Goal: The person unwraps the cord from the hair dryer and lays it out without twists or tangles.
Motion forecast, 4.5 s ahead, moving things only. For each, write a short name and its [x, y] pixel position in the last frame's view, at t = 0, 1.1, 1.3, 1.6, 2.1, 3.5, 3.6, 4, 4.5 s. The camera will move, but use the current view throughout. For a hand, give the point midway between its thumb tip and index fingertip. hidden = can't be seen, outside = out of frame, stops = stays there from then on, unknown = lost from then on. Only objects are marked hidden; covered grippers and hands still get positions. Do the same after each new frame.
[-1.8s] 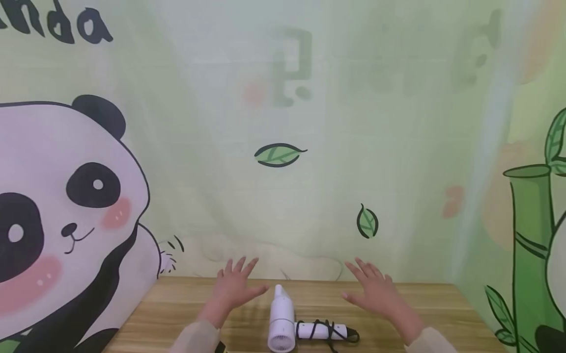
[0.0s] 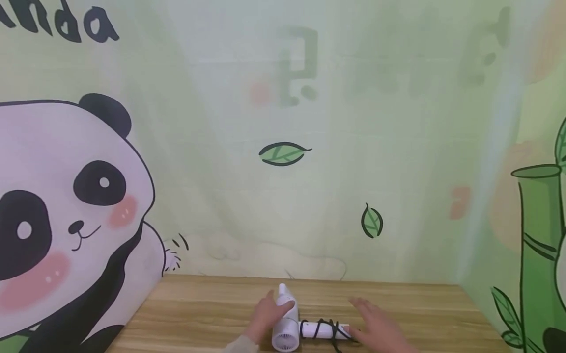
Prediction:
white hair dryer with black cord: [302, 329] [304, 329] [304, 329] [304, 329] [303, 328] [300, 309] [300, 307] [297, 294] [289, 284]
right hand: [339, 303] [342, 312] [343, 312] [345, 314] [352, 316] [362, 319] [362, 319] [361, 316] [358, 300]

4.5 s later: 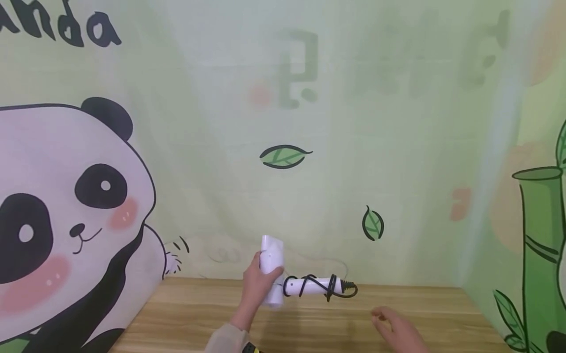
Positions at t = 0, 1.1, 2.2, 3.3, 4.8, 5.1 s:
white hair dryer with black cord: [290, 286] [284, 278] [283, 282] [285, 284] [270, 267] [269, 264]
left hand: [271, 254] [267, 243] [264, 245] [266, 246] [251, 236] [249, 234]
right hand: [359, 303] [331, 253] [324, 267] [321, 249] [327, 273] [331, 290]

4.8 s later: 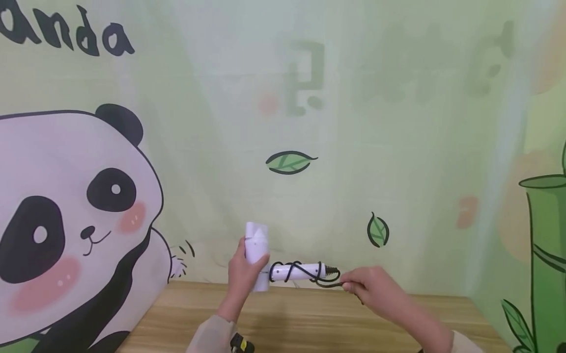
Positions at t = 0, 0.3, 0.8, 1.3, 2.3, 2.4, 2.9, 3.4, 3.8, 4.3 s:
white hair dryer with black cord: [275, 272] [275, 269] [278, 269] [278, 268] [279, 277] [279, 277] [279, 279] [283, 291] [284, 295] [273, 289]
left hand: [256, 240] [254, 238] [258, 238] [257, 238] [258, 243] [258, 244] [260, 246] [269, 253] [269, 257] [256, 255]
right hand: [332, 278] [336, 295] [336, 318] [340, 334] [351, 314] [354, 309] [375, 272] [381, 246] [375, 228] [376, 244]

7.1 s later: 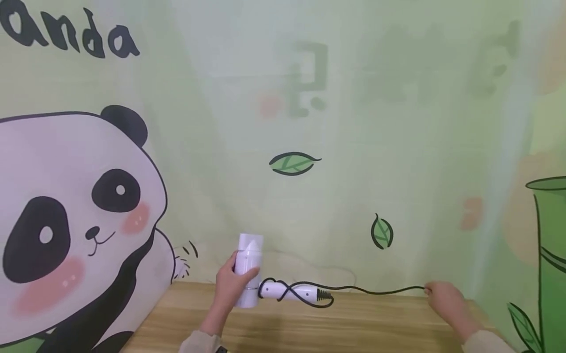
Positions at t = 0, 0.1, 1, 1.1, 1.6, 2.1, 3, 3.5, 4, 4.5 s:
white hair dryer with black cord: [266, 289] [265, 292] [265, 299] [264, 298] [256, 287] [250, 282] [248, 274] [254, 286] [251, 299] hidden
left hand: [249, 253] [249, 255] [254, 258] [252, 257] [240, 252] [230, 250] [226, 245] [236, 251] [239, 257] unknown

